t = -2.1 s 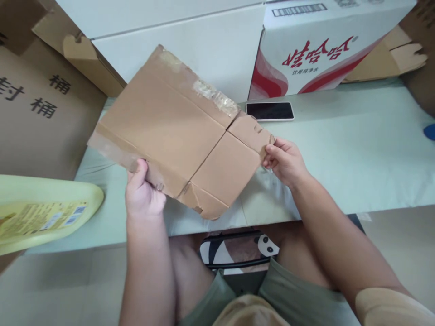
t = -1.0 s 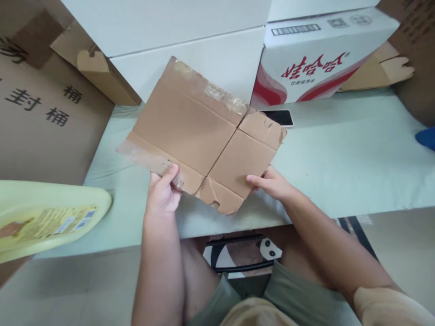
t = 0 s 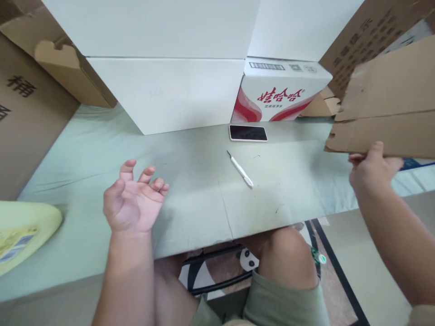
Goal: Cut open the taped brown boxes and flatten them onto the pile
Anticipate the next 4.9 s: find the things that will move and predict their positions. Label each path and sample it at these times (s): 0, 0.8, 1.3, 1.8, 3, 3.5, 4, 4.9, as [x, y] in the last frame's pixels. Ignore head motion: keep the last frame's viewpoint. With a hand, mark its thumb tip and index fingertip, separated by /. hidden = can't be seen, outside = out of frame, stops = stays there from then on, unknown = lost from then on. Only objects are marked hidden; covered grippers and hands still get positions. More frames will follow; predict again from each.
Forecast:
flattened brown cardboard box: [391, 104] [327, 105] [320, 102] stops
small brown box with torn corrugated strip: [68, 65] [68, 65] [68, 65] [68, 65] [73, 67] [103, 111] [156, 189] [207, 191]
left hand: [124, 177]/[132, 165] [141, 164]/[149, 163] [142, 162]/[152, 166] [87, 171]/[113, 172] outside/[34, 190] [32, 192]/[54, 194] [48, 178]/[70, 165] [153, 169]/[160, 169]
right hand: [372, 145]/[373, 143] [307, 124]/[311, 120] [290, 113]/[291, 114] [275, 133]/[275, 135] [77, 85]/[71, 66] unknown

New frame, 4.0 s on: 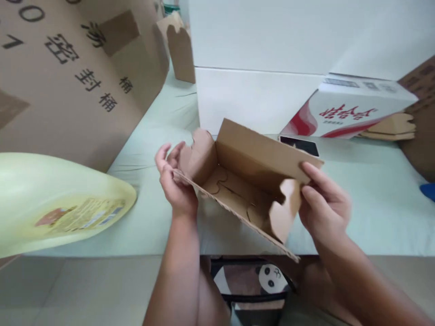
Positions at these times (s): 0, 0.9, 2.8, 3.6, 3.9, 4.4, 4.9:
small brown box with torn corrugated strip: [241, 186] [308, 197] [287, 179] [283, 190] [281, 191] [288, 180] [281, 178]
white utility knife: [293, 182] [293, 182] [293, 182] [293, 182] [294, 180] [287, 176] [290, 173]
left hand: [164, 160]/[170, 151] [237, 166]/[235, 168] [253, 184]/[241, 208] [247, 186]/[247, 177] [242, 184]/[244, 177] [249, 174]/[248, 172] [283, 227]/[282, 200]

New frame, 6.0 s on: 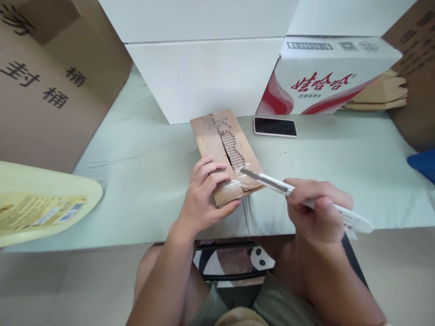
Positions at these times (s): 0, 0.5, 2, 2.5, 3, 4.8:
small brown box with torn corrugated strip: [226, 156] [227, 156] [227, 156] [224, 154] [201, 148] [239, 228]
white utility knife: [309, 201] [304, 205] [319, 227] [280, 165] [262, 168] [258, 154]
left hand: [240, 199]/[230, 180] [240, 199]/[231, 180] [239, 199]/[230, 178] [230, 196]/[217, 173] [181, 167]/[173, 166] [180, 209]/[207, 196]
right hand: [314, 198]/[287, 210] [302, 198]/[278, 211] [299, 215]/[286, 231] [263, 185]/[266, 160] [257, 179]/[254, 173] [284, 175]/[268, 160]

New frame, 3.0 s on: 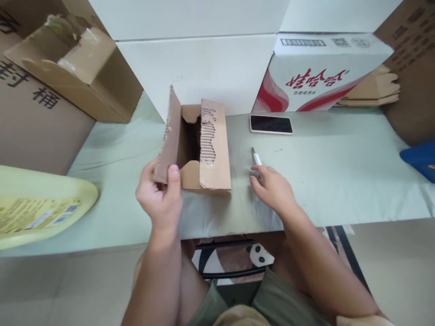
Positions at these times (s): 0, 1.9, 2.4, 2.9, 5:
small brown box with torn corrugated strip: [196, 147] [237, 225] [232, 213] [210, 170] [212, 177]
left hand: [175, 166]/[168, 165] [175, 208]/[203, 195] [185, 185]/[188, 173] [152, 154]/[164, 157] [154, 177]/[151, 146]
right hand: [253, 177]/[251, 171] [279, 172]/[264, 157] [288, 159]/[281, 145] [255, 176]/[258, 153] [272, 159]/[276, 150]

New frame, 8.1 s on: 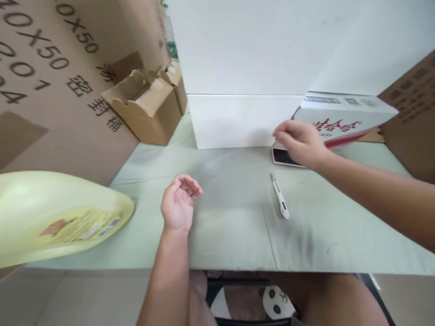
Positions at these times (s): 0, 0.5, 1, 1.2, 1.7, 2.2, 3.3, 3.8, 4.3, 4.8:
small brown box with clear tape: [146, 107] [147, 111] [193, 161] [237, 204] [257, 192] [250, 202] [249, 203] [252, 203] [237, 172] [259, 198]
left hand: [180, 179]/[188, 183] [161, 174]/[170, 176] [138, 176]/[139, 166] [158, 167]/[175, 156] [205, 169]/[220, 168] [223, 176]/[212, 169] [222, 174]/[214, 163] [221, 174]/[225, 170] [187, 168]/[194, 167] [240, 205]/[230, 212]
right hand: [276, 136]/[273, 140] [142, 129]/[139, 128] [240, 171]/[246, 166] [293, 210]/[296, 220] [313, 203]/[309, 190] [299, 213]/[283, 194] [293, 216]/[281, 202] [293, 218]/[284, 200] [288, 223]/[270, 194] [295, 216]/[280, 200]

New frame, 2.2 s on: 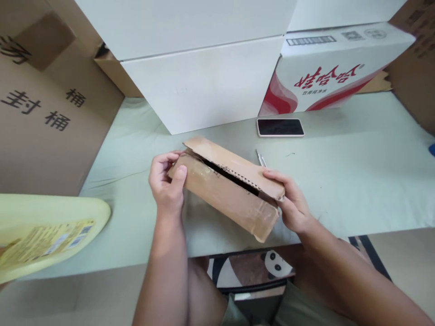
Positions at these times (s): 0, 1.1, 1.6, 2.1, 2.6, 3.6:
small brown box with clear tape: [228, 188] [227, 189] [231, 189] [212, 156] [237, 181] [237, 192]
left hand: [185, 167]/[176, 159] [184, 165]/[175, 152] [186, 165]/[191, 159] [150, 163]/[161, 160] [218, 193]/[209, 201] [211, 179]/[199, 159]
right hand: [277, 196]/[260, 176] [270, 200]/[258, 184] [271, 202]/[261, 182] [265, 208]/[245, 178] [272, 200]/[256, 183] [268, 204]/[258, 200]

